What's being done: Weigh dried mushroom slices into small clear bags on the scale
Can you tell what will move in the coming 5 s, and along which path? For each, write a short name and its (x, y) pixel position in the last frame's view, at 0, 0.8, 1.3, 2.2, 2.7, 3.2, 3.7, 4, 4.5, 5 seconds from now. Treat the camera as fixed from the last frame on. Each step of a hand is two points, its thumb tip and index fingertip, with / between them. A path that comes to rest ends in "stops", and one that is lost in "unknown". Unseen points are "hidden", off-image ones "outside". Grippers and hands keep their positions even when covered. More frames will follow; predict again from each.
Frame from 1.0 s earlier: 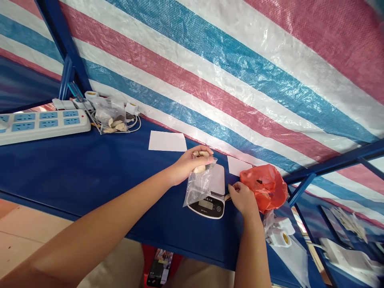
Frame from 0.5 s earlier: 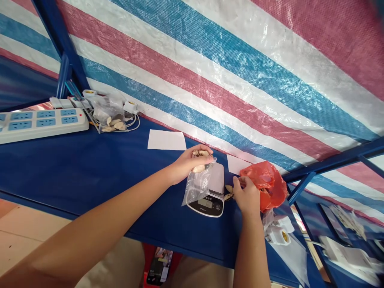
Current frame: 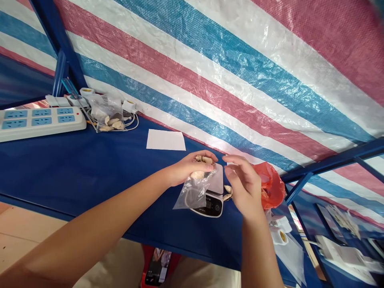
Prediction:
small clear plastic bag: (194, 189) (190, 185) (193, 179) (201, 164) (202, 159) (198, 157) (202, 158) (203, 157) (200, 156) (191, 159)
bunch of dried mushroom slices: (200, 166) (192, 163) (195, 157) (206, 148) (206, 147) (201, 144) (200, 146) (200, 148) (196, 150) (185, 149)
left hand: (215, 168)/(216, 161) (204, 152)/(211, 153) (197, 139)/(206, 149) (204, 147)/(203, 138) (204, 148)/(203, 138) (199, 146)/(200, 135) (197, 150)/(201, 141) (197, 154)/(204, 149) (192, 152)/(201, 146) (195, 146)/(193, 147)
right hand: (227, 168)/(223, 161) (202, 159)/(194, 159) (206, 154)/(200, 154) (215, 151)/(202, 142) (215, 147)/(210, 144) (211, 150)/(207, 151) (212, 146)/(209, 147) (211, 146)/(209, 146) (211, 147)/(207, 149) (209, 152)/(206, 150)

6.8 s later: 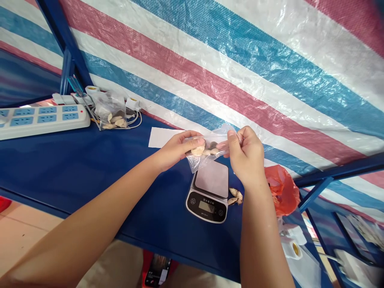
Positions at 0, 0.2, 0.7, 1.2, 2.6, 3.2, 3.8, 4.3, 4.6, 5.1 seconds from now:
small clear plastic bag: (209, 147) (212, 155) (218, 157) (219, 155) (219, 157) (214, 157) (218, 156) (219, 160) (219, 159) (235, 163)
bunch of dried mushroom slices: (202, 150) (205, 154) (211, 153) (210, 151) (210, 152) (207, 151) (211, 151) (211, 157) (212, 156) (223, 159)
long pale mushroom slice: hidden hidden hidden hidden hidden hidden (209, 160) (211, 169) (211, 169) (227, 172)
left hand: (205, 142)/(203, 139) (208, 145)/(203, 145) (213, 154)/(203, 146) (212, 156)/(200, 145) (215, 163)/(213, 153) (208, 160)/(209, 153) (209, 153)/(211, 151) (216, 154)/(215, 154) (215, 151)/(215, 154) (206, 146)/(211, 153)
right hand: (228, 132)/(237, 146) (231, 145)/(237, 156) (233, 163)/(240, 171) (230, 165)/(237, 173) (229, 168)/(232, 173) (221, 174)/(230, 181) (229, 166)/(238, 176) (228, 166)/(234, 173) (228, 166)/(233, 172) (254, 162)/(256, 171)

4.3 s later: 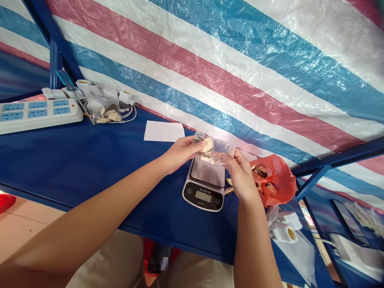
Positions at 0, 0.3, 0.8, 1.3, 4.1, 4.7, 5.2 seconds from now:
small clear plastic bag: (214, 149) (214, 148) (230, 151) (223, 150) (218, 161) stops
bunch of dried mushroom slices: (206, 146) (207, 146) (218, 148) (213, 149) (211, 155) stops
long pale mushroom slice: (206, 158) (206, 158) (223, 161) (218, 162) (210, 165) stops
left hand: (209, 142)/(210, 143) (209, 139)/(211, 143) (201, 135)/(207, 143) (217, 151)/(218, 145) (189, 141)/(190, 139) (190, 143)/(190, 143) (190, 142)/(190, 142)
right hand: (223, 154)/(229, 161) (223, 154)/(228, 160) (248, 148)/(251, 158) (246, 146)/(250, 157) (251, 138)/(245, 138) (243, 152)/(244, 151) (245, 154)/(243, 155)

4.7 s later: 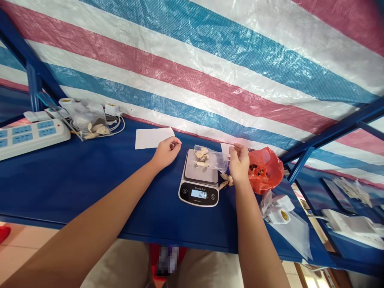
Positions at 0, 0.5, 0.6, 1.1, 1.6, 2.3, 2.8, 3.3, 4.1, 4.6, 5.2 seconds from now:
right hand: (231, 147)/(232, 146) (232, 148)/(232, 150) (236, 148)/(234, 152) (231, 151)/(238, 159) (229, 148)/(232, 156) (226, 148)/(227, 147) (234, 147)/(234, 143) (235, 145)/(235, 149) (242, 146)/(234, 160) (242, 148)/(247, 163) (238, 147)/(254, 160)

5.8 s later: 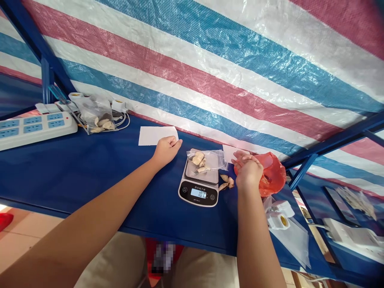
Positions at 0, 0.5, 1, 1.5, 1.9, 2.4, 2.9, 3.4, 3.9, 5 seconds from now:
long pale mushroom slice: (203, 170) (204, 168) (207, 172) (213, 169) (242, 163) hidden hidden hidden hidden hidden
thin mushroom slice: (223, 186) (223, 186) (223, 186) (223, 186) (223, 186) (224, 187) (235, 180) (210, 166) stops
left hand: (182, 142)/(169, 147) (199, 167)/(206, 153) (203, 170)/(207, 160) (201, 169)/(205, 159) (198, 155)/(197, 143) (190, 145)/(188, 143) (192, 149)/(190, 147) (190, 149)/(189, 150) (179, 139)/(180, 140) (186, 144)/(185, 145)
right hand: (243, 158)/(244, 159) (227, 160)/(220, 160) (213, 167)/(208, 169) (219, 165)/(216, 169) (239, 155)/(243, 163) (228, 187)/(227, 186) (236, 184)/(237, 186) (225, 159)/(227, 160) (231, 154)/(232, 159) (224, 162)/(226, 165)

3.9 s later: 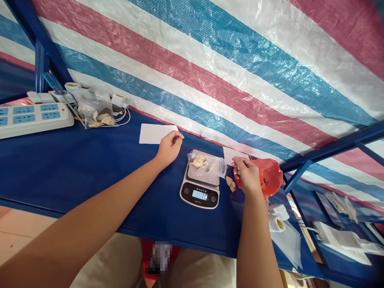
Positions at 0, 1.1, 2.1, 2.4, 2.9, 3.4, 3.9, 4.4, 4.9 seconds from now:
thin mushroom slice: (211, 167) (211, 167) (233, 167) hidden hidden hidden hidden hidden hidden
small tan mushroom slice: (229, 181) (229, 181) (229, 181) (229, 181) (228, 184) (227, 183) (221, 164) (211, 165) (211, 165)
left hand: (182, 139)/(183, 140) (190, 145)/(188, 146) (206, 167)/(209, 162) (192, 142)/(192, 145) (192, 141)/(190, 146) (194, 145)/(192, 148) (201, 155)/(197, 155) (191, 140)/(188, 146) (188, 139)/(186, 144)
right hand: (234, 157)/(233, 162) (226, 165)/(227, 168) (230, 170)/(234, 172) (221, 170)/(225, 174) (226, 182)/(228, 180) (225, 180)/(227, 180) (223, 161)/(227, 162) (230, 158)/(232, 161) (231, 157)/(234, 163)

